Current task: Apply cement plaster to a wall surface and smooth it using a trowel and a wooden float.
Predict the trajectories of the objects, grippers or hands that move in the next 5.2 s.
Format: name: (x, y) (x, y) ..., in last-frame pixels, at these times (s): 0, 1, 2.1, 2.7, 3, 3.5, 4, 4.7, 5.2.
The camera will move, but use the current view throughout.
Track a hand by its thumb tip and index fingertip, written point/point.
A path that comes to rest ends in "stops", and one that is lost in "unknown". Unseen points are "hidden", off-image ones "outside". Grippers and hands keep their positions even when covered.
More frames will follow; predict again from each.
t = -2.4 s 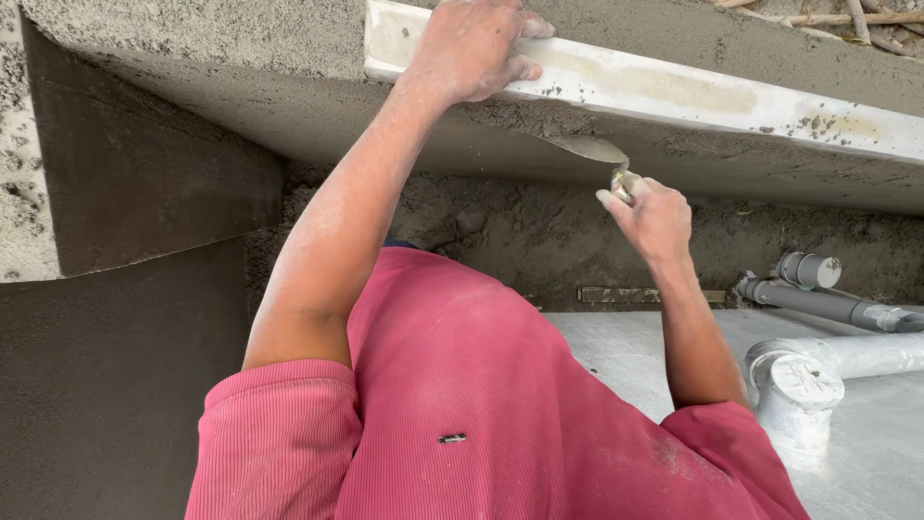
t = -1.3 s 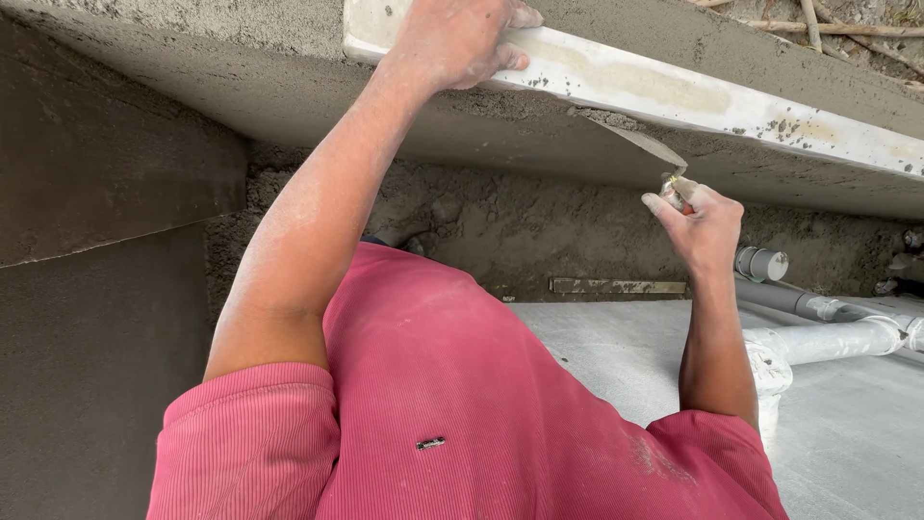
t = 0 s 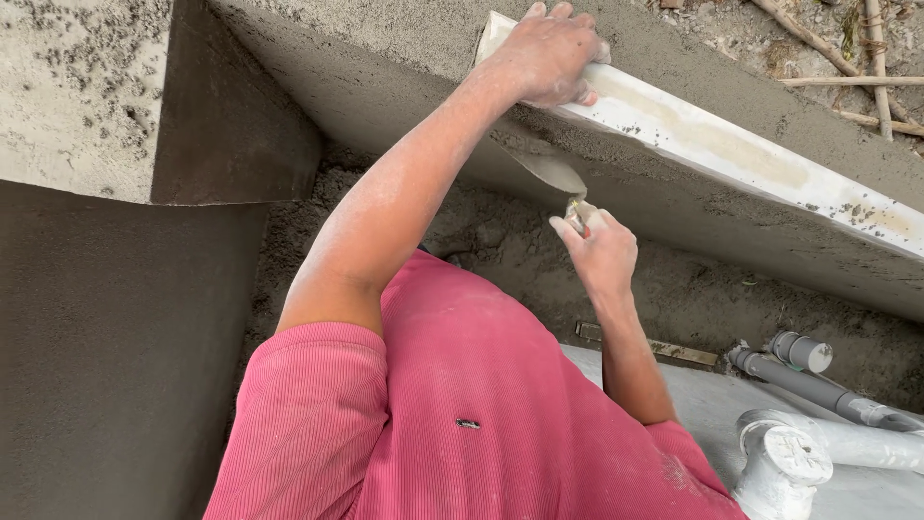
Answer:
small pointed steel trowel: (556, 175) (597, 177) (541, 140) (551, 167) (558, 165) (565, 163) (533, 142) (571, 178) (644, 179)
left hand: (592, 101)/(601, 65) (587, 104)/(600, 68) (573, 99)/(596, 67) (567, 100)/(589, 66) (562, 102)/(589, 65) (590, 93)/(606, 64) (575, 90)/(597, 67) stops
right hand: (564, 219)/(591, 205) (594, 224)/(617, 212) (532, 193)/(555, 176) (556, 220)/(581, 206) (556, 212)/(576, 199) (562, 217)/(586, 207) (525, 195)/(546, 179) (575, 225)/(595, 215) (636, 233)/(660, 222)

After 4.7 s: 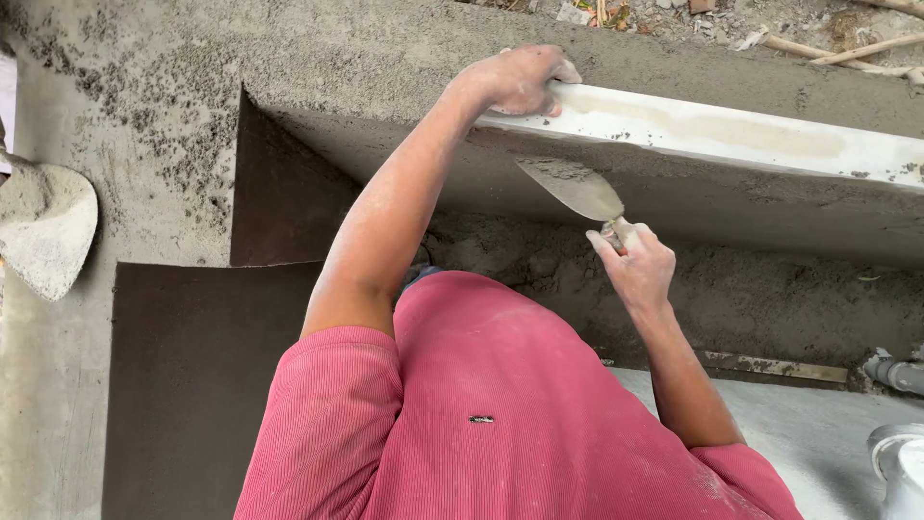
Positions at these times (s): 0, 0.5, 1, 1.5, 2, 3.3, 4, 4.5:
small pointed steel trowel: (580, 191) (656, 179) (646, 189) (584, 209) (566, 192) (544, 184) (646, 182) (467, 174)
left hand: (557, 114)/(573, 90) (560, 116)/(572, 84) (561, 113)/(578, 80) (562, 107)/(546, 96) (563, 106)/(547, 98) (560, 108)/(571, 74) (572, 68)/(568, 43) (333, 225)/(317, 200)
right hand: (592, 234)/(612, 222) (659, 233)/(684, 218) (650, 233)/(673, 222) (599, 250)/(618, 246) (579, 227)/(594, 220) (558, 224)/(575, 212) (641, 232)/(660, 222) (495, 230)/(500, 216)

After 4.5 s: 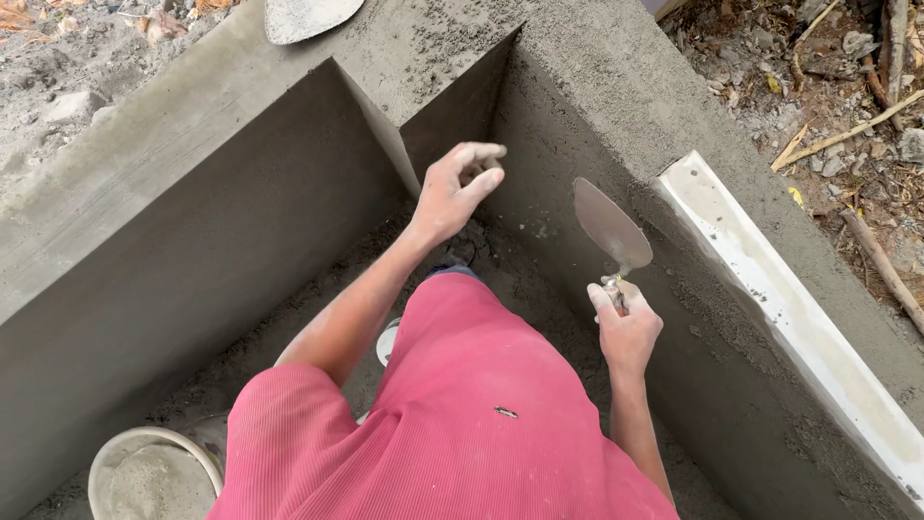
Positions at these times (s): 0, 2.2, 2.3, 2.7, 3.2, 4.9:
rectangular plastering float with handle: hidden hidden outside (606, 389) (619, 495) (616, 266)
right hand: (597, 289)/(606, 283) (590, 175)/(592, 171) (641, 239)/(639, 230) (685, 436)/(683, 423) (638, 516)/(648, 519) (607, 271)/(611, 300)

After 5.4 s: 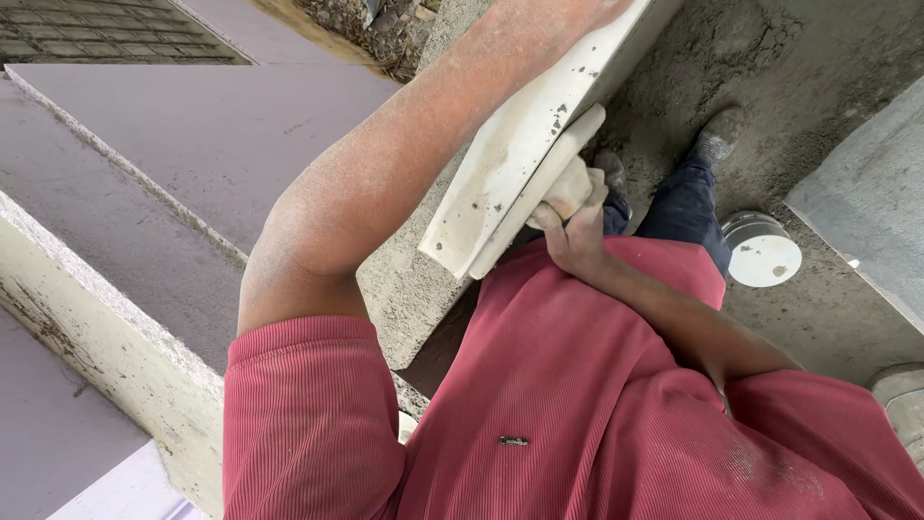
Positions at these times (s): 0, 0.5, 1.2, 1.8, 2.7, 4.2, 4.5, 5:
rectangular plastering float with handle: (546, 188) (555, 143) (587, 75) outside outside outside outside outside
right hand: (545, 198)/(591, 155) (558, 164)/(596, 122) (604, 80)/(641, 47) outside outside outside outside outside

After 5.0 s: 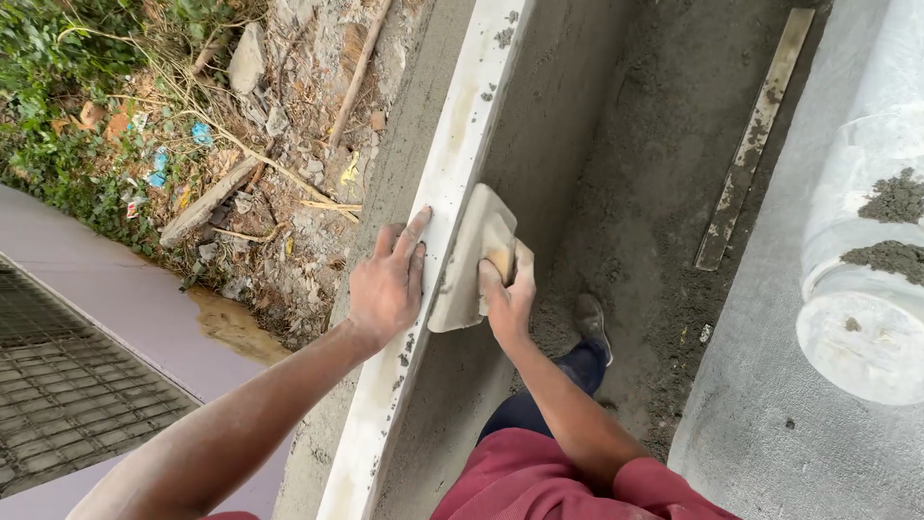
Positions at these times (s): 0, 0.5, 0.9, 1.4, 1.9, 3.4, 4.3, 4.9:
rectangular plastering float with handle: (476, 257) (512, 194) (565, 102) outside (558, 6) outside outside outside
left hand: (422, 247)/(425, 212) (418, 256)/(426, 221) (415, 277)/(422, 236) outside outside outside outside outside
right hand: (490, 256)/(514, 230) (528, 188)/(549, 172) (571, 96)/(579, 98) outside (569, 2)/outside outside outside outside

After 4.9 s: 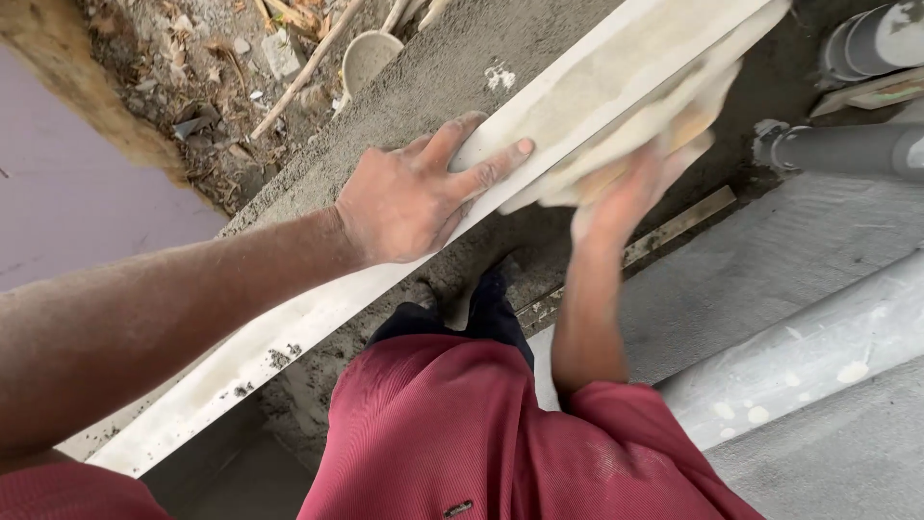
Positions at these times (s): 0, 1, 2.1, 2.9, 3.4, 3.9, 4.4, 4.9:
rectangular plastering float with handle: (642, 130) (563, 165) (393, 312) (204, 439) (245, 431) outside (572, 494) (589, 502)
left hand: (484, 208)/(531, 150) (490, 185)/(528, 138) (147, 451)/(140, 419) (90, 475)/(81, 451) outside/(47, 491) (112, 502)/(67, 470) (123, 492)/(81, 461) (127, 488)/(80, 459)
right hand: (659, 135)/(677, 104) (583, 165)/(583, 145) (430, 298)/(438, 265) (224, 430)/(245, 392) (243, 431)/(254, 418) outside (609, 498)/(635, 515) (626, 515)/outside

